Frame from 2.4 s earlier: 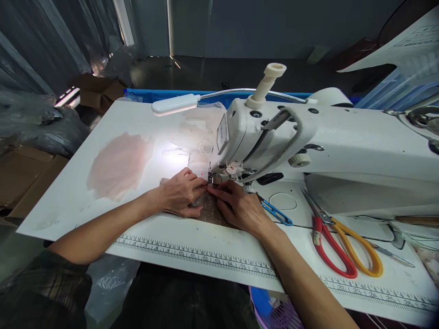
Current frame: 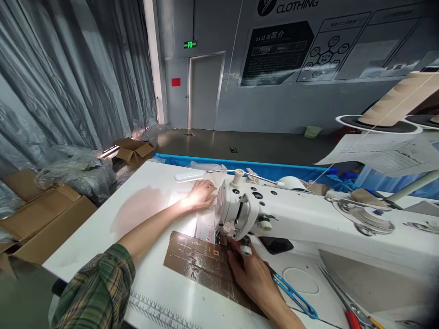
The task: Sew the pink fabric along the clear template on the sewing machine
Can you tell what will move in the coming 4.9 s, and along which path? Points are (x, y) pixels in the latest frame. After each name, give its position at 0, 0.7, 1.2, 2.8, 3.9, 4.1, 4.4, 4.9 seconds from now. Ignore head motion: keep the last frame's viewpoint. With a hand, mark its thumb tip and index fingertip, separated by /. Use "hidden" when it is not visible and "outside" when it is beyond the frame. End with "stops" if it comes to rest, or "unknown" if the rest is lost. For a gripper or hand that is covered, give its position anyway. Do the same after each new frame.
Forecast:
sheer pink fabric piece: hidden hidden (141, 212) (192, 256) (194, 272) (195, 258) (205, 258) (205, 257)
left hand: (214, 197)/(214, 190) (136, 218)/(136, 213) (137, 213)/(137, 219) unknown
right hand: (232, 250)/(226, 244) (226, 246)/(223, 235) (226, 246)/(224, 236) (205, 278)/(196, 277) (210, 269)/(205, 271) (215, 251)/(215, 259) (217, 249)/(216, 257) (217, 258)/(219, 257)

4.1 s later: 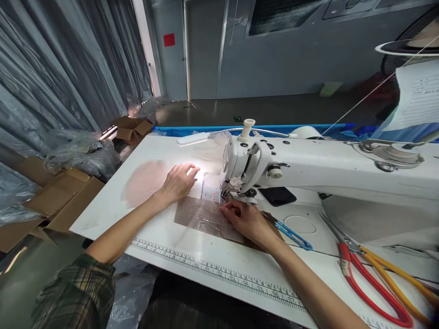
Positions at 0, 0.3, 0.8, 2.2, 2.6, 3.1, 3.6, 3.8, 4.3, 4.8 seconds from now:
sheer pink fabric piece: (204, 215) (214, 214) stops
left hand: (193, 177)/(197, 173) (203, 208)/(212, 206) (218, 223)/(215, 201) (214, 219)/(214, 224) (215, 221)/(214, 224) (216, 228)/(214, 228) stops
right hand: (223, 207)/(223, 214) (225, 205)/(224, 213) (225, 212)/(227, 213) (226, 217)/(216, 206) (227, 218)/(216, 208) (229, 219)/(218, 209) (231, 218)/(219, 209) (238, 213)/(225, 206) (233, 214)/(219, 208) (232, 227)/(217, 220)

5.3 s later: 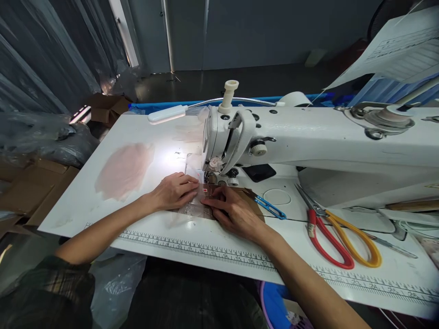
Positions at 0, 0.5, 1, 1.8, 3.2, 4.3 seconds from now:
sheer pink fabric piece: (198, 197) (198, 198) (198, 197) (196, 190) (200, 191) (196, 187)
left hand: (195, 191)/(197, 188) (198, 195)/(203, 187) (201, 199)/(198, 186) (198, 190)/(205, 179) (206, 189)/(203, 181) (192, 207)/(196, 200)
right hand: (214, 206)/(201, 201) (214, 205)/(202, 201) (212, 206)/(201, 201) (213, 201)/(203, 194) (220, 191)/(213, 183) (239, 160)/(248, 154)

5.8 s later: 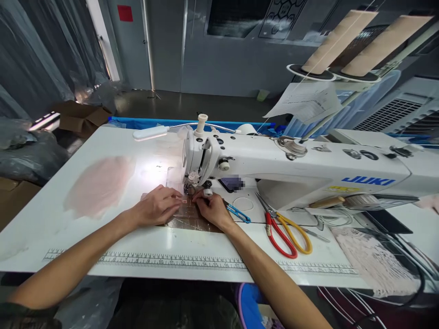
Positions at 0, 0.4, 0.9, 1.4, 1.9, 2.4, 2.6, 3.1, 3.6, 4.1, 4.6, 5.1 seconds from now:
sheer pink fabric piece: (182, 202) (180, 203) (181, 202) (181, 204) (180, 204) (181, 202) (180, 201) (181, 200) (180, 195) (178, 188) (177, 185) (176, 180)
left hand: (178, 204)/(182, 203) (177, 208)/(184, 207) (180, 203)/(182, 205) (181, 207)/(179, 209) (179, 209)/(177, 211) (175, 218)/(177, 213) (177, 218)/(179, 211) (180, 215)/(181, 205) (181, 212)/(182, 198) (182, 209)/(183, 192) (182, 207)/(182, 192) (179, 202)/(183, 187)
right hand: (199, 198)/(193, 201) (195, 201)/(185, 197) (199, 198)/(187, 192) (193, 204)/(183, 197) (193, 204)/(183, 196) (193, 208)/(183, 203) (192, 208)/(183, 200) (193, 207)/(183, 197) (192, 206)/(183, 197) (197, 200)/(189, 196) (200, 190)/(201, 195) (201, 192)/(205, 184)

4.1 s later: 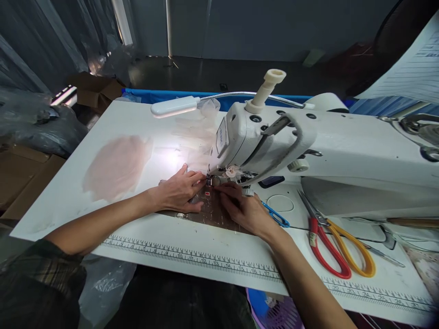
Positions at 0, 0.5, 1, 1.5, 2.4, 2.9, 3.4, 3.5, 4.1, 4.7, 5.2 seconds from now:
sheer pink fabric piece: (200, 178) (198, 175) (197, 169) (198, 166) hidden hidden hidden hidden hidden hidden hidden
sheer pink fabric piece: hidden hidden hidden hidden hidden hidden (122, 166) (122, 167) (178, 211) (188, 216) (192, 215)
left hand: (203, 203)/(205, 183) (203, 201)/(203, 183) (201, 194)/(206, 177) (198, 183)/(207, 176) unknown
right hand: (223, 195)/(212, 189) (228, 185)/(227, 189) (228, 186)/(232, 175) (231, 185)/(233, 175) (233, 189)/(232, 179) (229, 192)/(224, 184) (224, 192)/(219, 182) (224, 191)/(219, 181) (223, 192)/(217, 183) (222, 195)/(213, 188) (216, 201)/(206, 193)

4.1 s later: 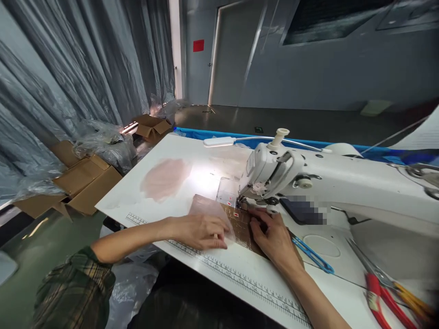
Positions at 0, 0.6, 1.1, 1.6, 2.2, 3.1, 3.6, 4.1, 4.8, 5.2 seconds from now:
sheer pink fabric piece: (210, 219) (217, 229) (222, 228) (223, 246) (222, 228) (222, 225) (222, 215) (228, 216) (229, 222) (231, 222)
left hand: (224, 241)/(219, 242) (208, 199)/(208, 201) (221, 205)/(218, 208) (212, 208)/(213, 214) (223, 217)/(228, 218) (224, 210)/(222, 211) (230, 201)/(225, 200) (221, 228)/(221, 223) (228, 217)/(230, 218) (229, 232)/(227, 230)
right hand: (253, 219)/(247, 210) (252, 219)/(243, 213) (246, 218)/(236, 212) (246, 279)/(223, 257) (248, 218)/(248, 219) (227, 216)/(226, 222) (234, 222)/(229, 218) (243, 221)/(232, 200) (243, 243)/(227, 231) (253, 225)/(237, 215)

